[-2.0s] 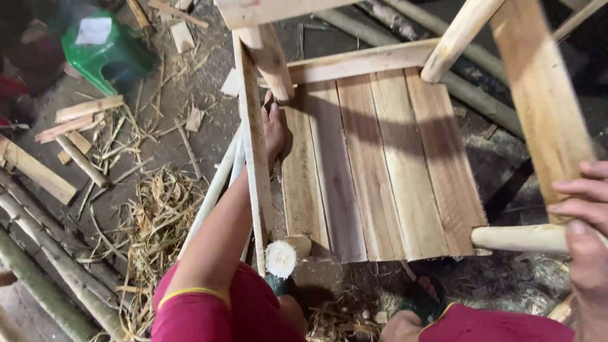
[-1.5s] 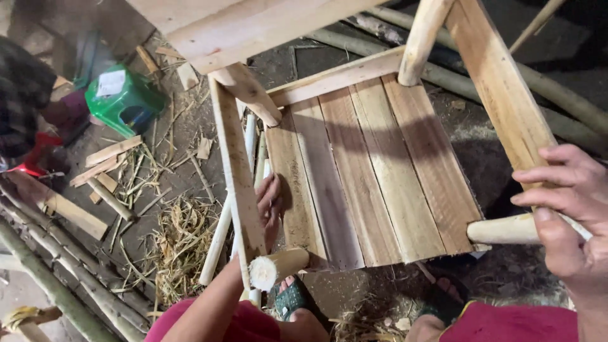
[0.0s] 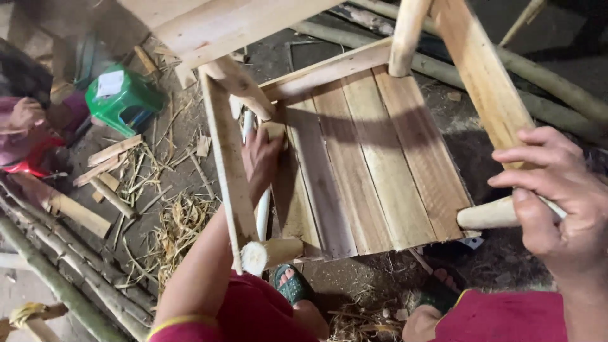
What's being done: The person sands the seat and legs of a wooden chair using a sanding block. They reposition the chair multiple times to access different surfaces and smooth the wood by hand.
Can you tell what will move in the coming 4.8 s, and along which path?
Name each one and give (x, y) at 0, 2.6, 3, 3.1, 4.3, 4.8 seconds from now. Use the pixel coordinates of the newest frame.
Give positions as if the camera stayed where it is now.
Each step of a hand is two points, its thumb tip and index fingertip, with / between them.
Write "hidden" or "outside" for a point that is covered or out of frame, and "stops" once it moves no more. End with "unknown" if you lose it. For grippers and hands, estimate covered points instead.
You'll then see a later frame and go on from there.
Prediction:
wooden chair: (359, 152) (368, 131) (329, 180) (324, 179) (343, 155) (350, 151)
left hand: (277, 143)/(280, 136) (212, 202)/(240, 179) (191, 126)/(226, 126) (190, 134)/(220, 130) unknown
right hand: (518, 196)/(495, 186) (509, 160)/(489, 138) (473, 245)/(453, 238) (474, 246)/(453, 242) (476, 254)/(452, 252) (467, 233)/(449, 235)

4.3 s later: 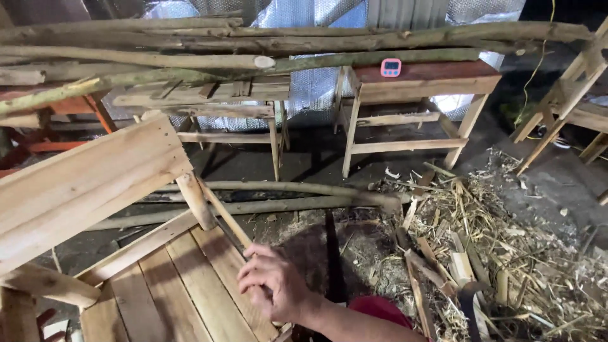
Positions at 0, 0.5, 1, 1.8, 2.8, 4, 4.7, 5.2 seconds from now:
wooden chair: (147, 271) (158, 267) (167, 279) (153, 280) (142, 273) (170, 279) (178, 275) (163, 287)
sandpaper sanding block: hidden hidden hidden (185, 238) (210, 220) (228, 330) (220, 329) (214, 329)
right hand: (258, 288)/(245, 295) (254, 280)/(246, 287) (262, 279)/(247, 285) (252, 287)/(242, 290) (243, 285)/(237, 286) (249, 275)/(241, 284) (253, 275)/(244, 283) (252, 271)/(244, 278)

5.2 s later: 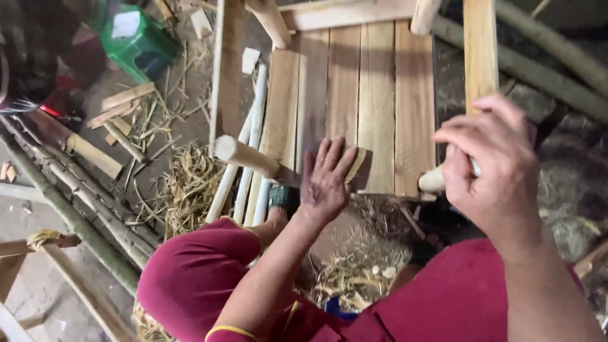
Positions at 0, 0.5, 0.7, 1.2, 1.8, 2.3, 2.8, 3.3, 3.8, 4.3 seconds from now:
wooden chair: (347, 95) (339, 87) (344, 96) (341, 98) (312, 91) (318, 91) (311, 90) (309, 95) (312, 98) (322, 105)
sandpaper sanding block: (353, 164) (334, 143) (339, 152) (331, 190) (261, 84) (255, 90) (248, 97) (240, 105) (278, 129) (304, 126)
left hand: (345, 180)/(353, 149) (343, 147)/(343, 122) (351, 182)/(344, 139) (224, 141)/(223, 110) (209, 123)/(239, 120) (224, 127)/(248, 128) (206, 124)/(218, 105) (208, 120)/(222, 97) (211, 124)/(225, 104) (218, 128)/(229, 109)
right hand: (458, 141)/(441, 143) (449, 145)/(431, 142) (443, 142)/(427, 141) (336, 187)/(319, 173) (271, 104)/(267, 92) (237, 109)/(246, 122) (239, 61)/(238, 36) (236, 105)/(224, 80) (286, 149)/(277, 127) (307, 131)/(298, 116)

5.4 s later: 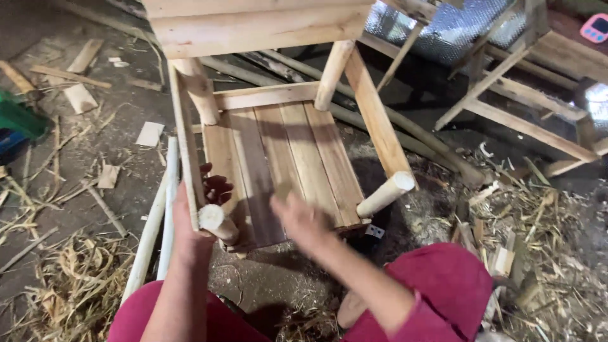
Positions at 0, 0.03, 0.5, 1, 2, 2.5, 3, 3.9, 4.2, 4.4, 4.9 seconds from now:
wooden chair: (275, 147) (277, 148) (282, 149) (318, 152) (305, 148) (323, 144) (335, 157) (303, 137) (279, 133) (274, 128) (289, 125)
sandpaper sanding block: (283, 194) (282, 210) (330, 214) (360, 220) (391, 228) (386, 224) stops
claw hammer with black grip: hidden hidden hidden (415, 326) (415, 326) (415, 326) (413, 323) (421, 200) (367, 171) (355, 167) (360, 166)
left hand: (219, 191)/(207, 168) (206, 184)/(207, 167) (198, 174)/(201, 162) (279, 262)/(272, 213) (339, 244)/(342, 209) (343, 241)/(350, 210) (359, 233)/(347, 210) (350, 82)/(337, 66) (331, 106)/(317, 89) (326, 105)/(311, 88) (339, 101)/(321, 89)
right hand: (278, 194)/(287, 209) (278, 209)/(283, 213) (327, 223)/(320, 221) (476, 242)/(479, 229) (381, 241)/(392, 242) (399, 253)/(407, 246) (414, 314)/(418, 304) (421, 188)/(415, 188) (368, 152)/(362, 148) (356, 146)/(348, 141) (364, 146)/(355, 141)

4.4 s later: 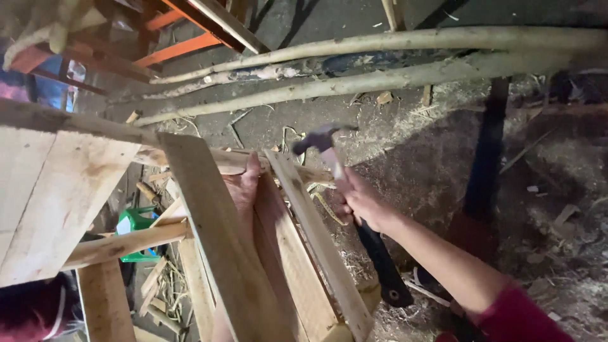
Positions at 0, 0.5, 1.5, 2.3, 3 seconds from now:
wooden chair: (209, 233) (214, 228) (211, 233) (243, 236) (209, 281)
claw hammer with black grip: (353, 203) (362, 196) (355, 213) (558, 330) outside
left hand: (261, 157)/(232, 150) (261, 155)/(237, 149) (262, 155)/(248, 152) (291, 303)/(276, 246) (356, 328)/(351, 286)
right hand: (337, 177)/(329, 170) (352, 169)/(344, 159) (338, 183)/(327, 173) (542, 303)/(550, 316) outside

